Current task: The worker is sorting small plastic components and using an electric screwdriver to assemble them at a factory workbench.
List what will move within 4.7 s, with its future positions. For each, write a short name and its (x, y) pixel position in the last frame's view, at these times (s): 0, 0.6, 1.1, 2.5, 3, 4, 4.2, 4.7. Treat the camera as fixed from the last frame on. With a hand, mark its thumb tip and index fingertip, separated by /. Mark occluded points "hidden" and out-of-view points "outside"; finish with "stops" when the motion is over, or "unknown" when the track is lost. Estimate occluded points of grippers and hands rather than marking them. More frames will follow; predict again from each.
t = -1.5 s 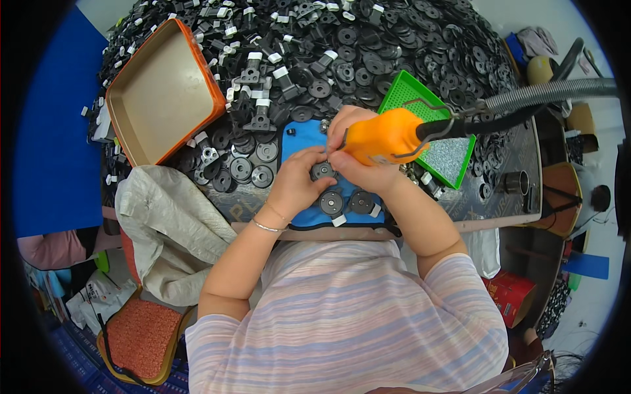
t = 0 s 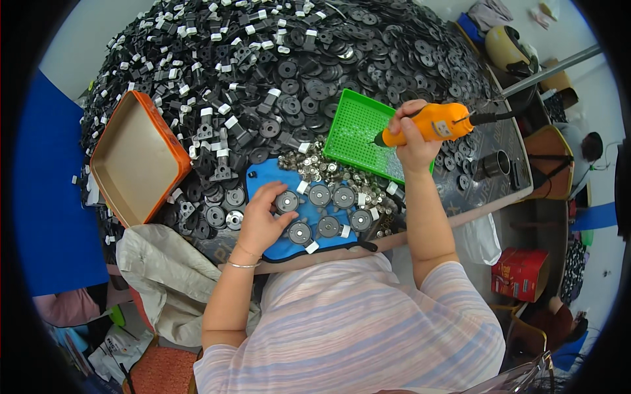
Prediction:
orange electric screwdriver: (430, 124) (446, 130) (357, 178) (441, 121) (435, 120) (328, 182) (325, 181) (324, 188)
right hand: (398, 120)/(409, 108) (421, 123)/(427, 113) (299, 205)/(303, 181) (419, 110)/(428, 104) (411, 113)/(417, 107) (279, 212)/(279, 194) (281, 211)/(278, 192) (278, 215)/(276, 203)

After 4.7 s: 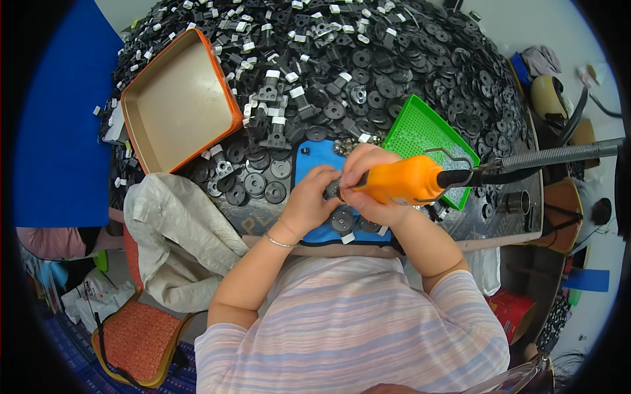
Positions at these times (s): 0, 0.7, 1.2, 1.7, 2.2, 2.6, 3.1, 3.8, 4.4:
orange electric screwdriver: (398, 182) (468, 181) (507, 232) (497, 231) (494, 226) (501, 229) (508, 243) (500, 251) (502, 269)
black disc assembly with white tab: (333, 189) (334, 187) (341, 193) (349, 198) (356, 203) (182, 82) hidden hidden hidden
black disc assembly with white tab: (370, 224) (370, 224) (366, 218) (357, 219) hidden hidden hidden hidden hidden
black disc assembly with white tab: (400, 222) (400, 222) (400, 222) (400, 222) (400, 222) (400, 222) (400, 222) (184, 92) (188, 139)
left hand: (339, 201)/(339, 174) (339, 204)/(337, 176) (369, 230)/(372, 179) (351, 219)/(360, 201) (360, 210)/(369, 180) (197, 84)/(176, 60) (378, 242)/(398, 200) (214, 103)/(183, 80) (422, 207)/(426, 201)
right hand: (343, 197)/(348, 185) (437, 218)/(422, 183) (504, 245)/(499, 221) (489, 241)/(485, 219) (487, 233)/(484, 212) (494, 233)/(492, 214) (500, 249)/(499, 229) (486, 255)/(490, 238) (486, 269)/(493, 255)

